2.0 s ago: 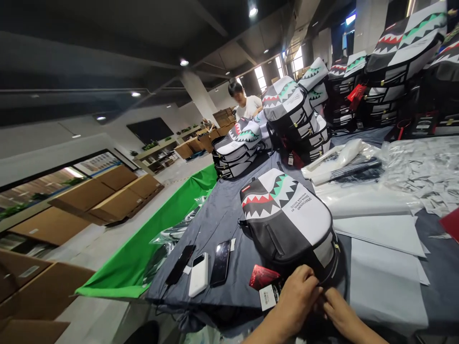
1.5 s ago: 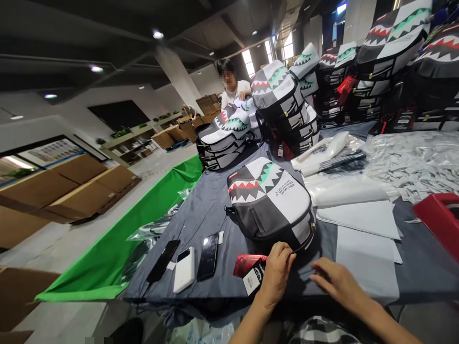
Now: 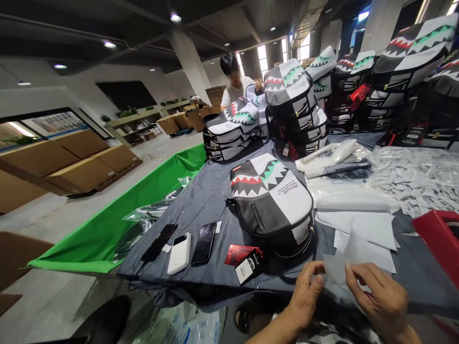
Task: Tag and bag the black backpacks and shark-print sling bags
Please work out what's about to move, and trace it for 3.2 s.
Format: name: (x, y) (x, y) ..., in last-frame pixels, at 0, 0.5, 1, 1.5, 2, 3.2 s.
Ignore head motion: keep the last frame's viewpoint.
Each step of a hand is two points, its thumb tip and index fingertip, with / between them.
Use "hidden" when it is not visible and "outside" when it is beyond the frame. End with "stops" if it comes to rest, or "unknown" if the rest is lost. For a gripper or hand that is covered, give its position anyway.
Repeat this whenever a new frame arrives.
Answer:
translucent wrapping sheet: (346, 270) (297, 288) (286, 293) (276, 263) (287, 269) (301, 249)
left hand: (326, 276)/(329, 269) (311, 302)/(317, 299) (287, 274)/(292, 277) (269, 244)/(267, 246) (299, 257)/(296, 249) (300, 254)/(300, 249)
right hand: (347, 269)/(346, 276) (316, 308)/(312, 284) unknown

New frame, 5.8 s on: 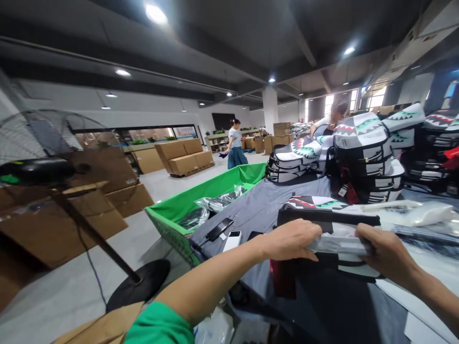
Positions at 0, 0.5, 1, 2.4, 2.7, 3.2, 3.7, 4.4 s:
shark-print backpack: (330, 234) (331, 232) (331, 233) (325, 242) stops
translucent wrapping sheet: (340, 245) (348, 259) (340, 269) (338, 304) (336, 306) (333, 309) (347, 308) (349, 304)
left hand: (319, 261)/(315, 243) (322, 277)/(321, 267) (321, 267)/(319, 273) (319, 306)/(316, 304) (316, 308)/(309, 304) (316, 316)/(314, 317) (330, 310)/(329, 309) (355, 325)/(340, 326)
right hand: (357, 246)/(360, 245) (374, 262)/(367, 262) (367, 267)/(358, 268) (352, 291)/(358, 306) (353, 294)/(353, 304) (358, 301)/(355, 311) (369, 318)/(372, 322) (365, 295)/(355, 301)

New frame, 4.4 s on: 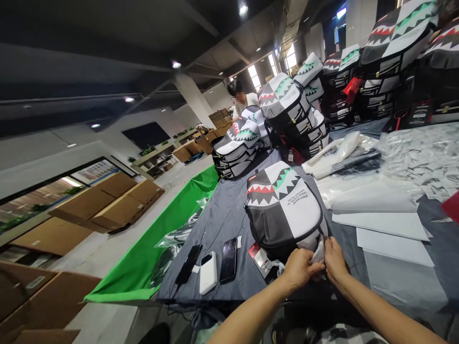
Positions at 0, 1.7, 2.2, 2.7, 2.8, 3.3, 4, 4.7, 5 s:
shark-print backpack: (286, 212) (285, 204) (282, 204) (282, 203) (283, 205) (288, 203) stops
translucent wrapping sheet: (319, 251) (325, 231) (324, 228) (323, 228) (323, 231) (323, 235) (324, 235) (327, 235) (324, 238)
left hand: (327, 266)/(319, 274) (325, 241)/(323, 252) (323, 244)/(326, 251) (327, 243)/(322, 253) (327, 243)/(324, 253) (335, 257)/(319, 253) (321, 249)/(324, 255) (321, 252)/(326, 242) (318, 268)/(321, 254)

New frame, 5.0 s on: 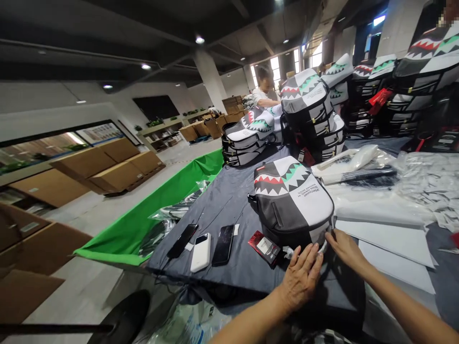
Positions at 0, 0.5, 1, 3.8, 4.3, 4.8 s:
shark-print backpack: (293, 204) (295, 207) (300, 208) (279, 228) stops
translucent wrapping sheet: (324, 243) (309, 260) (314, 265) (271, 300) stops
translucent wrapping sheet: (402, 311) (402, 311) (402, 311) (402, 311) (375, 294) (384, 321)
red and white hang tags: (265, 247) (265, 247) (265, 247) (300, 324) (316, 342) (316, 342)
left hand: (316, 270)/(322, 257) (285, 241)/(281, 253) unknown
right hand: (326, 231)/(330, 237) (321, 241)/(326, 240) (326, 247)/(332, 242) (402, 309)/(395, 298) (390, 288)/(393, 288) (391, 322)/(390, 301)

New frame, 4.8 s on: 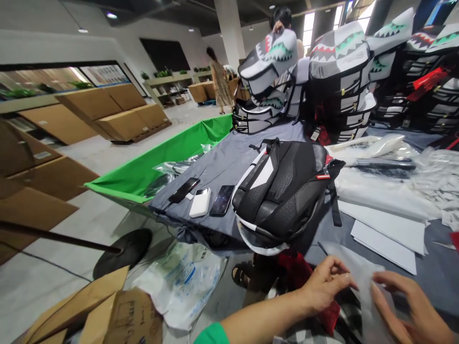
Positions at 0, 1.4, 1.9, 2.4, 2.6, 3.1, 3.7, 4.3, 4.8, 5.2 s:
translucent wrapping sheet: (362, 287) hidden hidden (328, 282) (314, 264) (303, 262) (304, 259) (288, 262) (293, 262) (293, 259)
red and white hang tags: (316, 291) (315, 311) (304, 299) (295, 312) (292, 298) (285, 282) (289, 281) (273, 297) (277, 292) (276, 292)
left hand: (350, 275)/(345, 272) (325, 280)/(328, 284) (302, 258)/(295, 249) (310, 284)/(313, 279) (315, 280)/(316, 271) (288, 260)/(283, 248) (290, 237)/(290, 241) (284, 246)/(284, 254) (289, 249)/(285, 246) (288, 248)/(284, 247)

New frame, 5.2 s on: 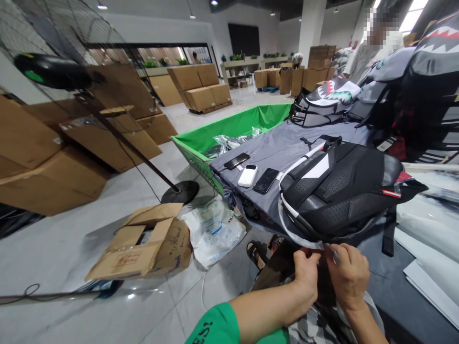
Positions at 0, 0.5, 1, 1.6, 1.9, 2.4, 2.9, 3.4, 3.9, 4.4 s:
translucent wrapping sheet: (326, 263) (322, 266) (325, 264) (344, 283) (356, 283) (349, 285) (350, 284) (334, 262) (334, 260) (341, 273)
red and white hang tags: (324, 280) (325, 278) (325, 277) (336, 285) (341, 292) (337, 291) (339, 293) hidden hidden hidden
left hand: (324, 250)/(318, 247) (332, 247)/(329, 259) (327, 250)/(327, 247) (336, 254)/(334, 246) (337, 253)/(334, 255) (334, 254)/(330, 259) (334, 252)/(332, 258) (342, 257)/(334, 248) (336, 254)/(333, 246) (333, 250)/(329, 248)
right hand: (330, 247)/(331, 247) (327, 259)/(324, 254) (330, 251)/(330, 254) (334, 245)/(332, 254) (417, 289)/(415, 286) outside outside (338, 249)/(340, 259) (339, 248)/(339, 256) (334, 252)/(327, 253)

